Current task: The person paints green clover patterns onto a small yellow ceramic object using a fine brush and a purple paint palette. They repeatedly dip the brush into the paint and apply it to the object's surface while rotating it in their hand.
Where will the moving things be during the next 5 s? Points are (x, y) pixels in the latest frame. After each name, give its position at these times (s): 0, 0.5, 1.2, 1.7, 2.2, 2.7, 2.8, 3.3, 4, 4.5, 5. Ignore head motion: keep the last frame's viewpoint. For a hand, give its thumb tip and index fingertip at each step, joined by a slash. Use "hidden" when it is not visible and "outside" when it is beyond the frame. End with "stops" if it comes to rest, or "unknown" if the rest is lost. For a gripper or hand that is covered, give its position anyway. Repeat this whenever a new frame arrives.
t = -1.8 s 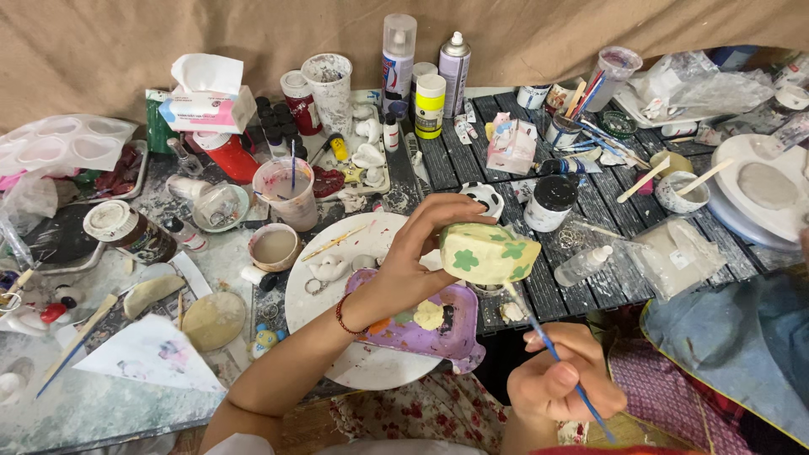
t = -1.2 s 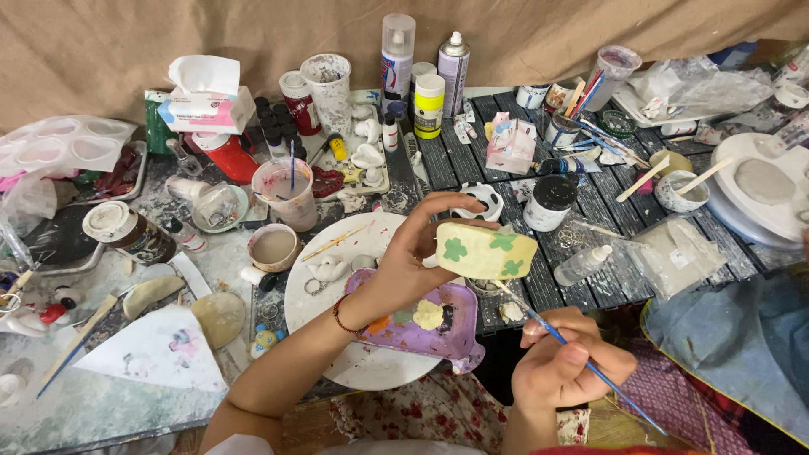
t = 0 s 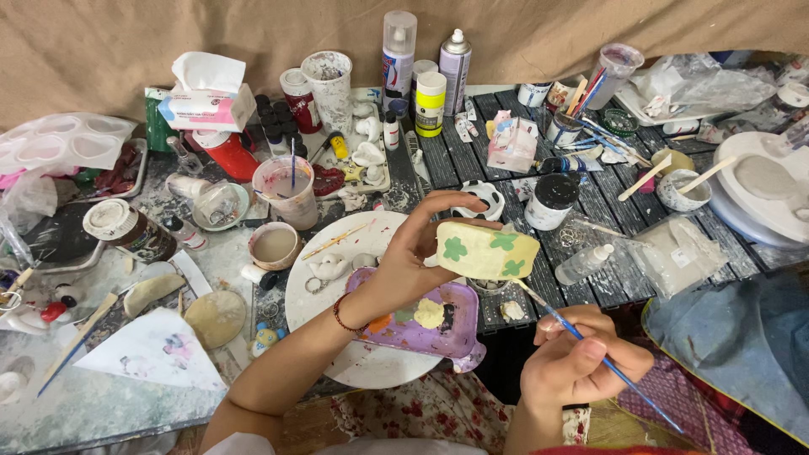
fine blue paintbrush: (597, 354) (600, 351) (609, 366) (605, 352) (585, 309) (583, 305) (583, 306) (608, 337) (611, 335) (605, 343) (614, 336)
right hand: (596, 346)/(602, 333) (599, 350)/(614, 340) (615, 355)/(614, 347) (611, 345)/(613, 337) (603, 302)/(583, 310) (592, 303)/(584, 300) (591, 305)/(585, 300) (609, 330)/(612, 329) (609, 325)/(612, 327) (600, 328)/(609, 330) (611, 319)/(616, 324)

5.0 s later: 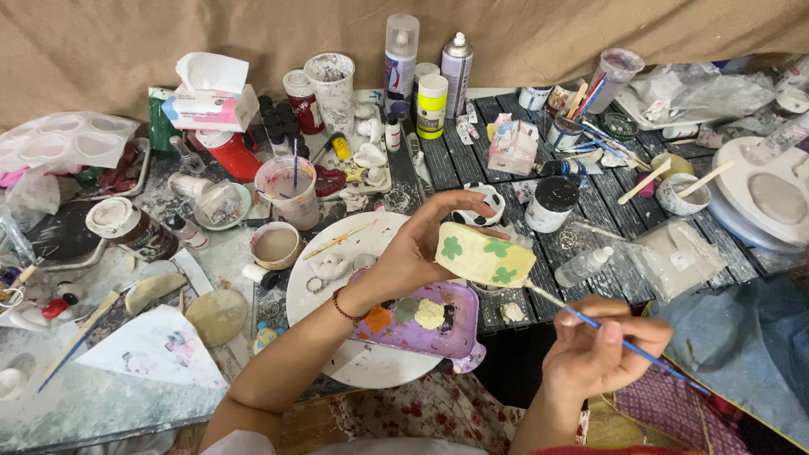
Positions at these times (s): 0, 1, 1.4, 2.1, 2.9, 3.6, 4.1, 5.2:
yellow ceramic object with green clovers: (484, 255) (485, 258) (488, 261) (486, 259) (386, 168) (465, 220) (436, 259) (414, 293)
fine blue paintbrush: (614, 336) (610, 338) (607, 319) (635, 323) (424, 224) (508, 303) (509, 349) (508, 358)
left hand: (471, 279)/(481, 199) (465, 284)/(483, 205) (467, 288)/(485, 209) (467, 287)/(486, 208) (381, 202)/(363, 118) (459, 248)/(470, 186) (429, 283)/(440, 217) (408, 318)/(426, 252)
right hand: (611, 319)/(616, 325) (606, 317)/(612, 324) (613, 310)/(609, 321) (640, 306)/(629, 320) (423, 229)/(426, 227) (499, 303)/(493, 301) (495, 342)/(496, 335) (488, 352)/(492, 344)

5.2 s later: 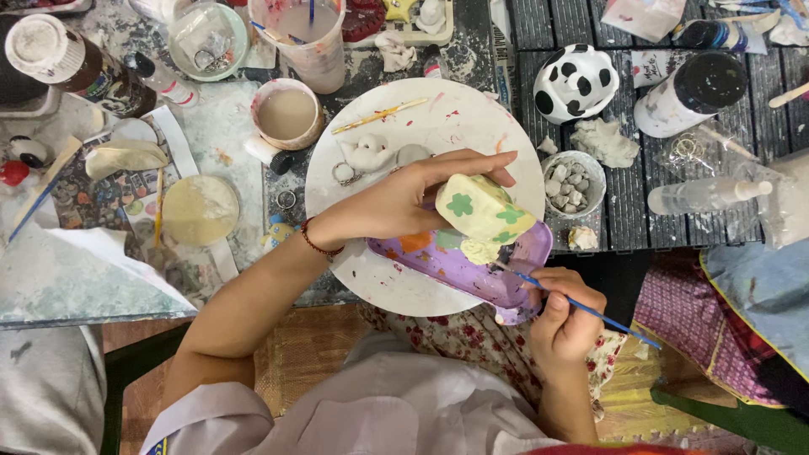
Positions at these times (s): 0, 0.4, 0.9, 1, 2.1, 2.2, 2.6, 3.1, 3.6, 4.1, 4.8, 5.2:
yellow ceramic object with green clovers: (483, 211) (487, 216) (488, 228) (489, 228) (489, 229) (488, 229) (489, 229) (488, 230) (487, 215) stops
fine blue paintbrush: (578, 305) (618, 324) (616, 313) (627, 309) (612, 311) (616, 316) (619, 318) (620, 315) (601, 291) (601, 292) (603, 295) (586, 300)
left hand: (463, 239)/(519, 157) (467, 243)/(524, 162) (462, 249)/(528, 176) (460, 246)/(528, 175) (466, 253)/(528, 177) (466, 253)/(529, 177) (462, 251)/(529, 177) (457, 246)/(528, 179) (470, 239)/(525, 161) stops
right hand: (554, 293)/(559, 282) (611, 329)/(624, 314) (630, 315)/(637, 311) (642, 314)/(642, 310) (624, 313)/(630, 312) (631, 318)/(634, 316) (635, 320)/(642, 317) (640, 316)/(636, 316) (594, 275)/(606, 283) (594, 277)/(607, 281) (596, 279)/(614, 283) (570, 286)/(587, 287)

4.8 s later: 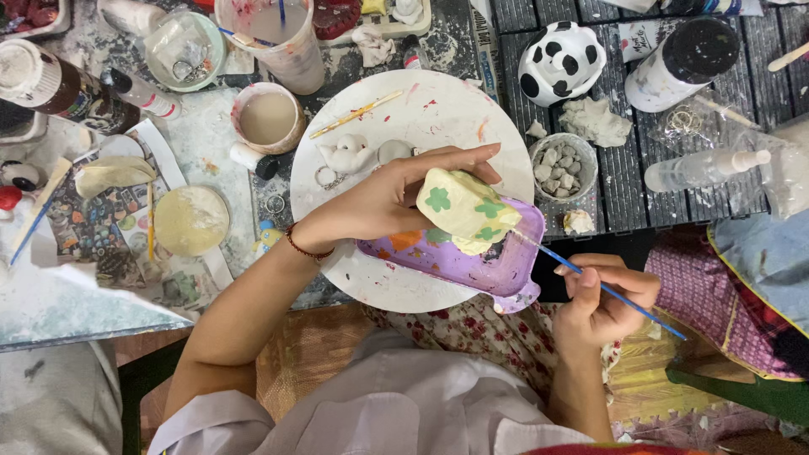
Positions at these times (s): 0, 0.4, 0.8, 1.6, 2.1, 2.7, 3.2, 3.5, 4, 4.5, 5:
fine blue paintbrush: (597, 283) (579, 289) (555, 303) (603, 311) (597, 306) (617, 296) (601, 292) (600, 309) (613, 311) (584, 305) (586, 318)
left hand: (449, 233)/(498, 150) (452, 235)/(499, 152) (450, 235)/(499, 155) (454, 239)/(503, 156) (452, 241)/(506, 159) (450, 242)/(509, 166) stops
right hand: (588, 268)/(608, 270) (562, 276)/(580, 276) (525, 277)/(543, 280) (610, 314)/(630, 309) (604, 301)/(625, 299) (626, 289)/(631, 295) (606, 289)/(617, 289) (606, 310)/(630, 304) (624, 301)/(634, 304) (590, 303)/(612, 299) (589, 322)/(618, 316)

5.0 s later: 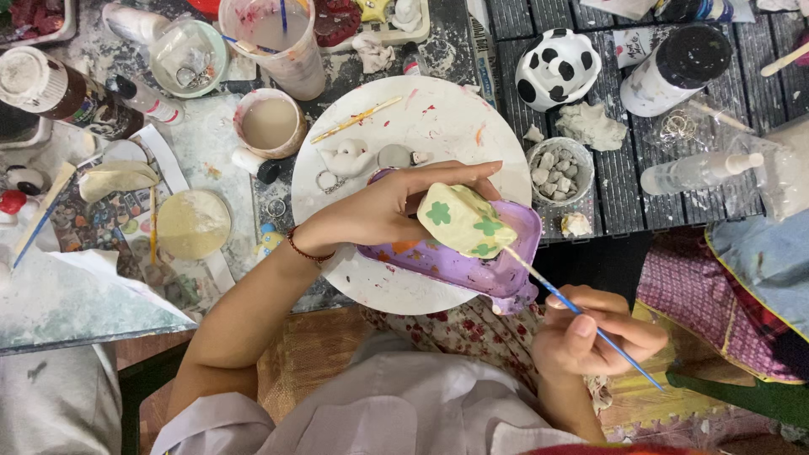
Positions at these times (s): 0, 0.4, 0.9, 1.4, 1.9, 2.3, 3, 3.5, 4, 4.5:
yellow ceramic object with green clovers: (465, 221) (465, 222) (465, 222) (465, 222) (465, 221) (464, 220) (464, 220) (464, 220) (463, 218) (480, 193)
fine blue paintbrush: (583, 317) (590, 311) (590, 317) (584, 317) (576, 313) (576, 314) (587, 316) (582, 321) (590, 308) (685, 300)
left hand: (440, 240)/(498, 167) (443, 239)/(500, 166) (443, 241)/(498, 168) (454, 245)/(504, 167) (450, 245)/(499, 168) (446, 240)/(498, 169) (439, 240)/(496, 168) (438, 239)/(497, 168) (437, 239)/(497, 169) (468, 236)/(524, 145)
right hand: (586, 321)/(614, 315) (590, 311)/(618, 305) (593, 316)/(620, 310) (589, 320)/(615, 314) (576, 312)/(602, 308) (575, 317)/(603, 311) (592, 318)/(617, 314) (583, 329)/(614, 322) (595, 303)/(618, 302) (707, 298)/(705, 302)

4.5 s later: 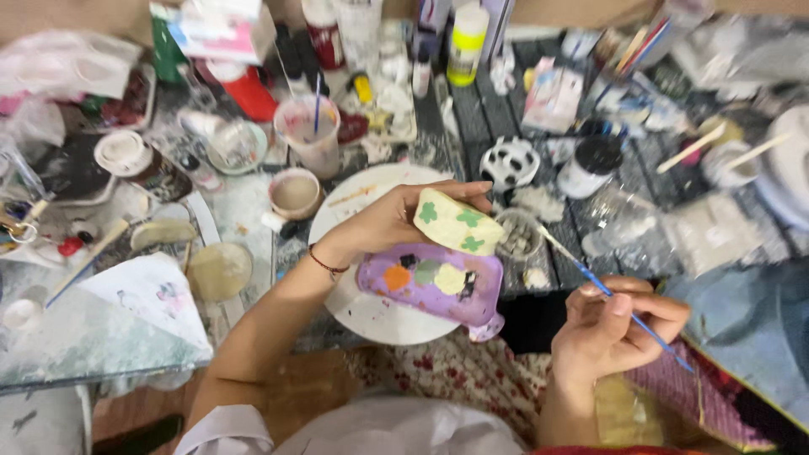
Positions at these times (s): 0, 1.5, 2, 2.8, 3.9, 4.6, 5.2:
yellow ceramic object with green clovers: (458, 222) (528, 248) (531, 255) stops
fine blue paintbrush: (614, 298) (690, 343) (684, 359) (690, 361) (687, 390) (667, 380) (664, 388)
left hand: (450, 255)/(485, 188) (508, 277)/(577, 193) (508, 285)/(584, 201) (496, 286)/(586, 208) stops
right hand: (624, 292)/(632, 301) (710, 355)/(692, 331) (709, 374)/(688, 341) (712, 367)/(694, 342) (697, 399)/(685, 365) (695, 403)/(688, 365) (669, 399)/(673, 361)

